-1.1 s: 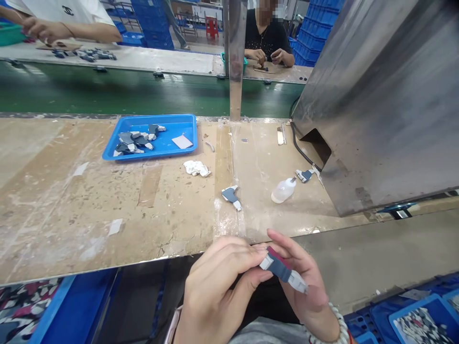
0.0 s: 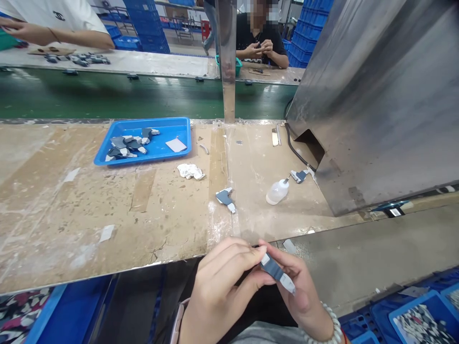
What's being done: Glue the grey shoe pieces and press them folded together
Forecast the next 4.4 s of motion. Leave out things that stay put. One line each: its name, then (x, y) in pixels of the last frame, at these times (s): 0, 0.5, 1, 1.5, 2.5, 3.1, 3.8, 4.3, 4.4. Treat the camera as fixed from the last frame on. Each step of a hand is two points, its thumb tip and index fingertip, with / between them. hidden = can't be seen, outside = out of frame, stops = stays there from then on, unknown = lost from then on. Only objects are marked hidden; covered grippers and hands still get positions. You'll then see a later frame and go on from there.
grey and white shoe piece with maroon side: (275, 270) (277, 268) (271, 265) (256, 280) (241, 231) (243, 215) (247, 218) (251, 223) (253, 222)
clear plastic glue bottle: (278, 191) (278, 191) (278, 191) (278, 191) (278, 191) (275, 191) (299, 196) (317, 199) (318, 199)
left hand: (270, 271)/(270, 262) (269, 264)/(270, 268) (263, 271)/(270, 244) (264, 271)/(256, 265) (241, 237)/(240, 222) (237, 224)/(244, 217) (241, 230)/(247, 222) (246, 232)/(251, 225) (246, 233)/(252, 226)
right hand: (304, 310)/(264, 247) (299, 300)/(263, 245) (285, 303)/(266, 243) (262, 334)/(252, 255) (235, 253)/(241, 214) (265, 198)/(275, 177) (299, 200)/(298, 193) (323, 197)/(308, 192) (327, 197)/(308, 193)

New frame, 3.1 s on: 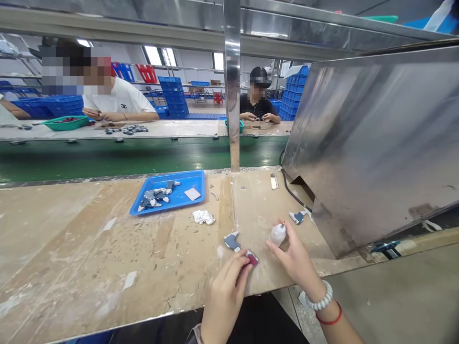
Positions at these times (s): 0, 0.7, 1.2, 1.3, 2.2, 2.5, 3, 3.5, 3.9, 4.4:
grey and white shoe piece with maroon side: (251, 258) (254, 262) (258, 267) (260, 266) (261, 268) (261, 268) (261, 269) (257, 269) (262, 271) (264, 267)
clear plastic glue bottle: (278, 234) (298, 238) (312, 240) (312, 240) (301, 254) (297, 259) (296, 258) (309, 260) (310, 261) (307, 251)
left hand: (246, 268)/(252, 260) (250, 274)/(255, 266) (254, 277)/(258, 269) (254, 278)/(259, 270) (254, 283)/(265, 277) (255, 286)/(264, 277) (255, 285)/(265, 279) (251, 287)/(261, 284) (260, 282)/(266, 277) (263, 274)/(263, 280)
right hand: (270, 241)/(277, 220) (298, 242)/(298, 235) (318, 240)/(307, 234) (321, 239)/(307, 235) unknown

